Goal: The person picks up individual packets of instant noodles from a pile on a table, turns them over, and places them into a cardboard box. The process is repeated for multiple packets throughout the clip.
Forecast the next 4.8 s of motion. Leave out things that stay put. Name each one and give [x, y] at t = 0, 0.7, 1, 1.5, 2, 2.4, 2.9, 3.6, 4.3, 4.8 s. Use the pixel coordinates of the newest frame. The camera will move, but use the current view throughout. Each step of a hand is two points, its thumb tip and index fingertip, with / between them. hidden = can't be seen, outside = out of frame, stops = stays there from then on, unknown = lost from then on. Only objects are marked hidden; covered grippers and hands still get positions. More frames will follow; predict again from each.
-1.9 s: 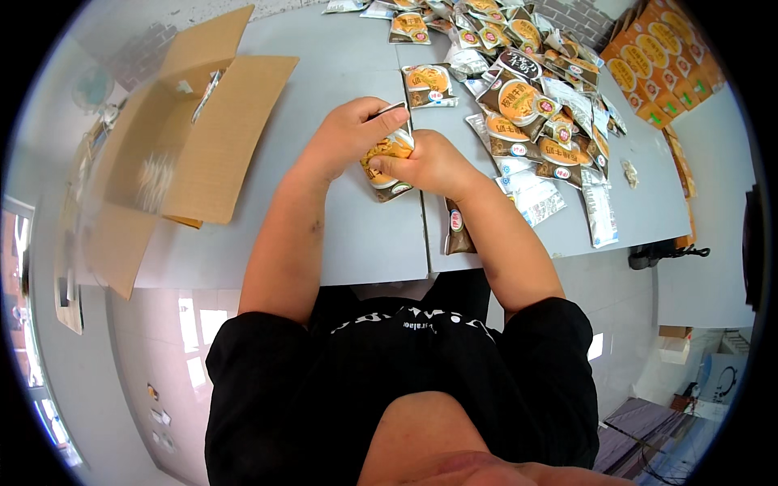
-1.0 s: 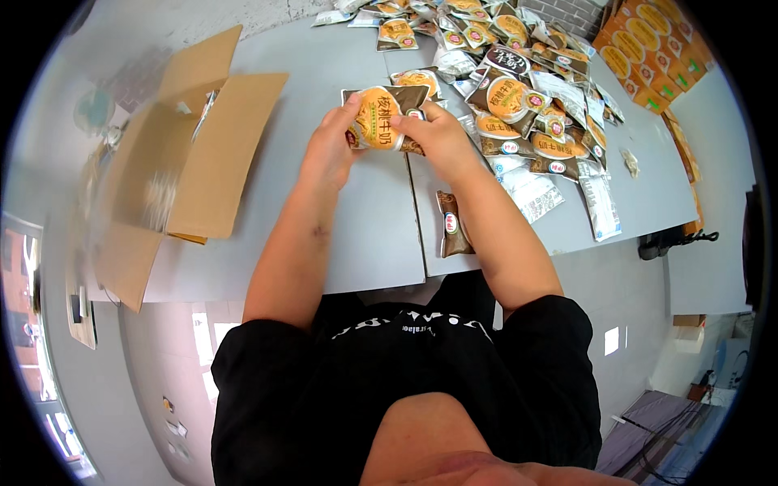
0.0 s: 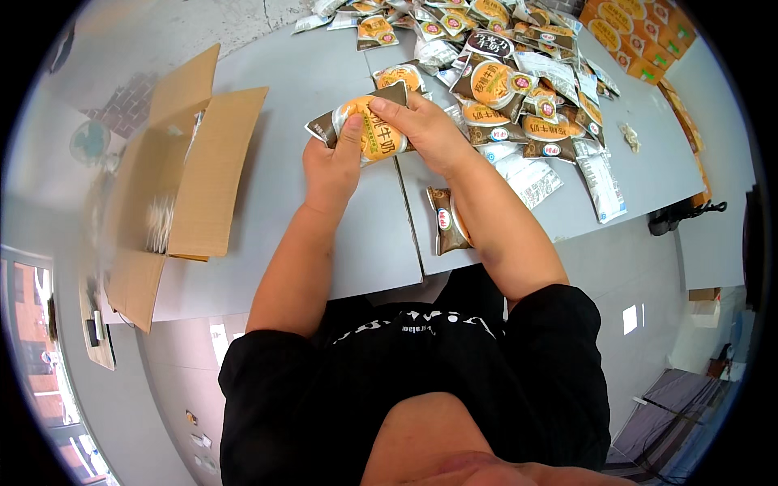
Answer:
brown and orange pouch with white back: [365, 126] [371, 97] [391, 107] [388, 128] [390, 132] [390, 131] [396, 139] [384, 105] [387, 126] [384, 129]
left hand: [358, 116]/[363, 118] [372, 128]/[373, 104] [371, 131]/[392, 116] [407, 142]/[397, 132] [406, 149]/[395, 134] [400, 153]/[390, 139] [410, 161]/[398, 142] [393, 142]/[383, 106] [395, 133]/[390, 143] [400, 143]/[392, 140]
right hand: [382, 94]/[371, 105] [400, 90]/[392, 91] [409, 88]/[400, 85] [403, 82]/[391, 103] [400, 84]/[385, 101] [388, 110]/[383, 104] [400, 91]/[393, 103] [366, 112]/[375, 100] [385, 97]/[379, 93] [389, 89]/[377, 102]

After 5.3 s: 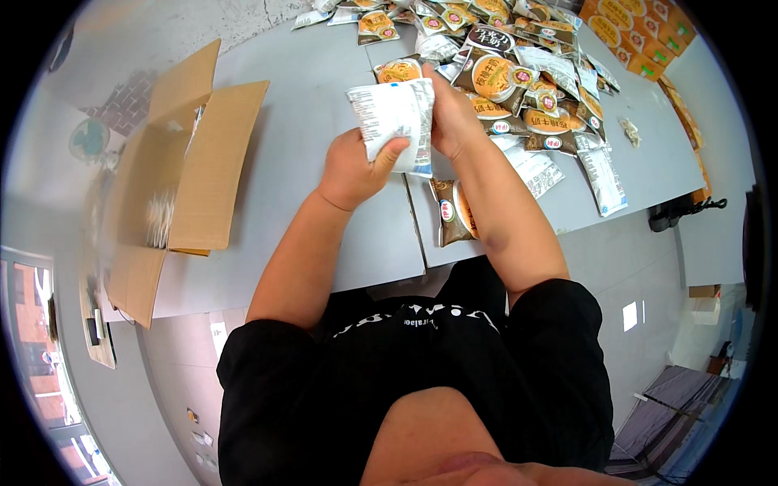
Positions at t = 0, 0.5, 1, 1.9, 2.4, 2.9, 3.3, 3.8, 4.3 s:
brown and orange pouch with white back: [394, 125] [380, 108] [364, 145] [362, 137] [358, 134] [369, 119] [382, 108] [382, 129] [366, 123]
left hand: [405, 140]/[397, 128] [360, 102]/[366, 112] [328, 96]/[347, 104] [334, 90]/[338, 101] [322, 92]/[326, 107] [305, 100]/[314, 105] [333, 98]/[343, 103] [357, 93]/[371, 103] [339, 98]/[349, 102]
right hand: [422, 67]/[395, 87] [370, 121]/[368, 115] [357, 160]/[357, 156] [363, 142]/[363, 135] [367, 133]/[358, 125] [418, 73]/[396, 82] [392, 93]/[387, 86] [381, 97]/[382, 103] [389, 87]/[376, 105]

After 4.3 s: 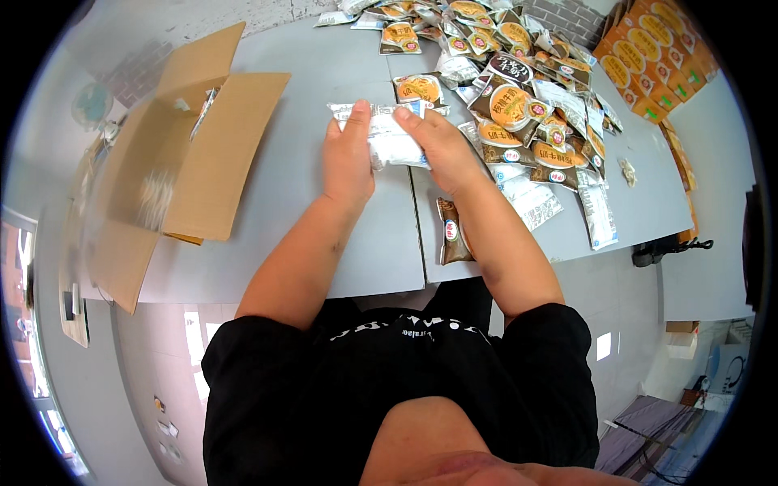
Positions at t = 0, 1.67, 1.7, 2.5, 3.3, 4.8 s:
brown and orange pouch with white back: [384, 134] [400, 131] [398, 129] [404, 136] [398, 139] [386, 127]
left hand: [362, 104]/[370, 110] [408, 137]/[408, 133] [404, 134]/[406, 128] [378, 108]/[391, 126] [385, 113]/[384, 136] [363, 99]/[374, 111]
right hand: [413, 101]/[396, 117] [426, 96]/[403, 107] [422, 96]/[401, 110] [407, 110]/[404, 108] [409, 105]/[398, 121] [380, 135]/[376, 119]

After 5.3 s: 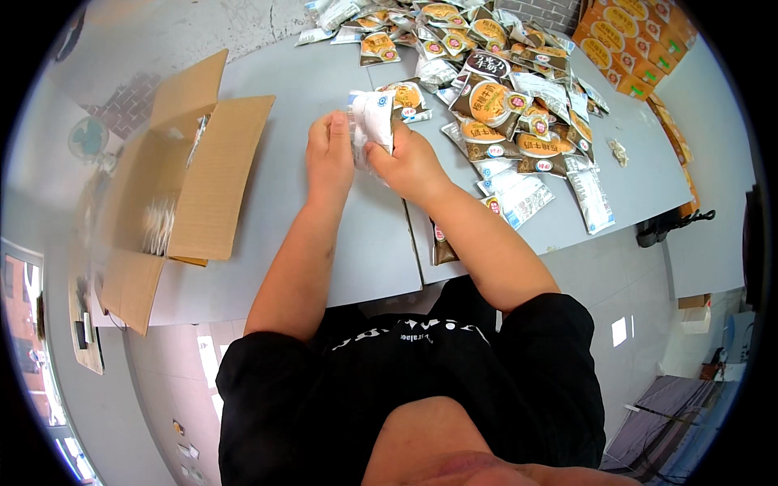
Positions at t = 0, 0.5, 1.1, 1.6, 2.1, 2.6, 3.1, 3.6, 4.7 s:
brown and orange pouch with white back: [372, 131] [359, 134] [366, 143] [372, 155] [369, 158] [373, 159] [367, 147] [370, 166] [178, 143]
left hand: [343, 116]/[347, 115] [339, 114]/[362, 112] [344, 111]/[363, 120] [346, 113]/[364, 128] [329, 118]/[361, 124] [336, 114]/[364, 121] [357, 120]/[382, 132] [384, 143]/[396, 145] [189, 141]/[183, 137]
right hand: [369, 148]/[374, 120] [375, 130]/[384, 113] [367, 131]/[374, 134] [381, 115]/[372, 135] [375, 119]/[373, 146] [363, 147]/[365, 154] [385, 123]/[376, 152] [398, 111]/[388, 133] [368, 149]/[380, 163]

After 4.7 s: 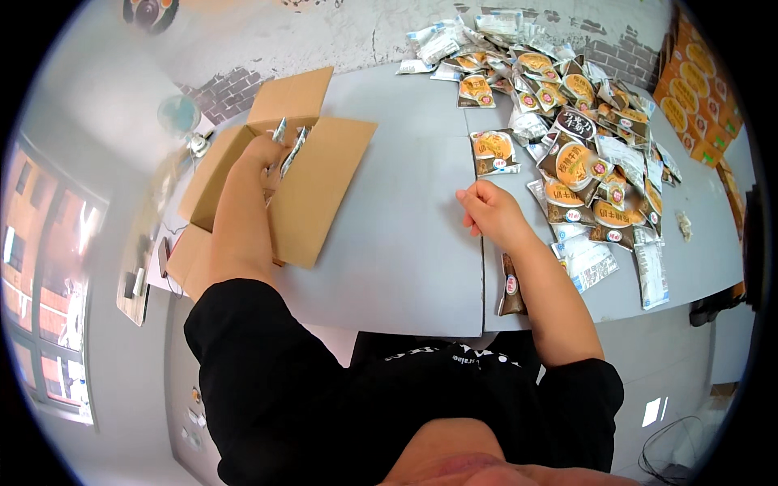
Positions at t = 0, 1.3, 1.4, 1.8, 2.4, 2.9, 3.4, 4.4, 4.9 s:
brown and orange pouch with white back: [277, 146] [274, 164] stops
brown and orange pouch with white back: [494, 149] [497, 139] [480, 131] [511, 178] [497, 181] [486, 189] [483, 190] [466, 173] [467, 189]
left hand: [285, 145]/[280, 140] [494, 155]/[486, 133] [477, 136]/[470, 125] [504, 225]/[504, 155] [465, 168]/[477, 164] [485, 186]/[479, 188] [487, 191]/[475, 195] [463, 176]/[468, 180] [450, 154]/[465, 160]
right hand: [458, 194]/[468, 209] [466, 178]/[471, 197] [485, 163]/[482, 180] [522, 149]/[494, 152] [498, 172]/[479, 158] [494, 159]/[491, 162] [493, 157]/[488, 161] [485, 163]/[476, 174] [461, 192]/[463, 195]

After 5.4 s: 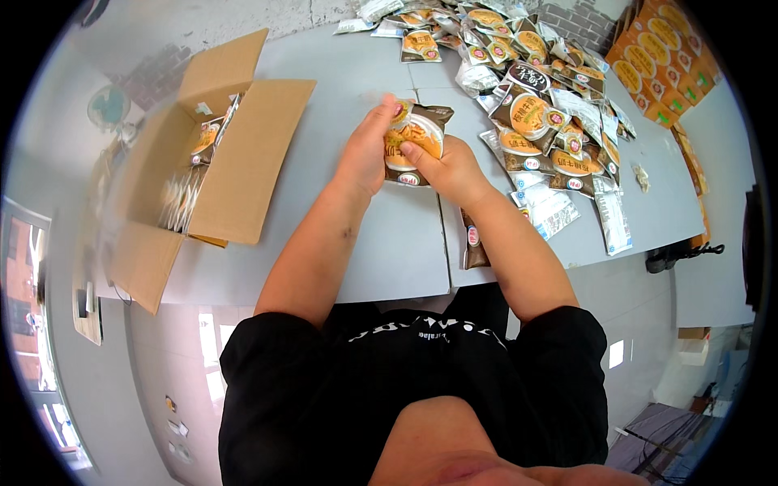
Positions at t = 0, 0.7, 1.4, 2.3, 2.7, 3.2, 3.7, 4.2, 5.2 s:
brown and orange pouch with white back: [415, 143] [414, 144] [412, 146] [407, 156] [401, 161] [400, 165] [403, 168] [402, 168] [407, 140]
left hand: [389, 97]/[411, 109] [389, 100]/[411, 111] [386, 97]/[404, 111] [414, 123]/[405, 113] [404, 108]/[405, 133] [412, 116]/[407, 138] [423, 138]/[419, 141] [423, 122]/[407, 146] [398, 102]/[389, 112]
right hand: [405, 150]/[409, 154] [404, 151]/[406, 152] [404, 153]/[402, 154] [397, 168]/[408, 172] [392, 174]/[404, 180] [390, 178]/[401, 182] [394, 177]/[408, 181] [395, 177]/[399, 179] [423, 118]/[422, 128]

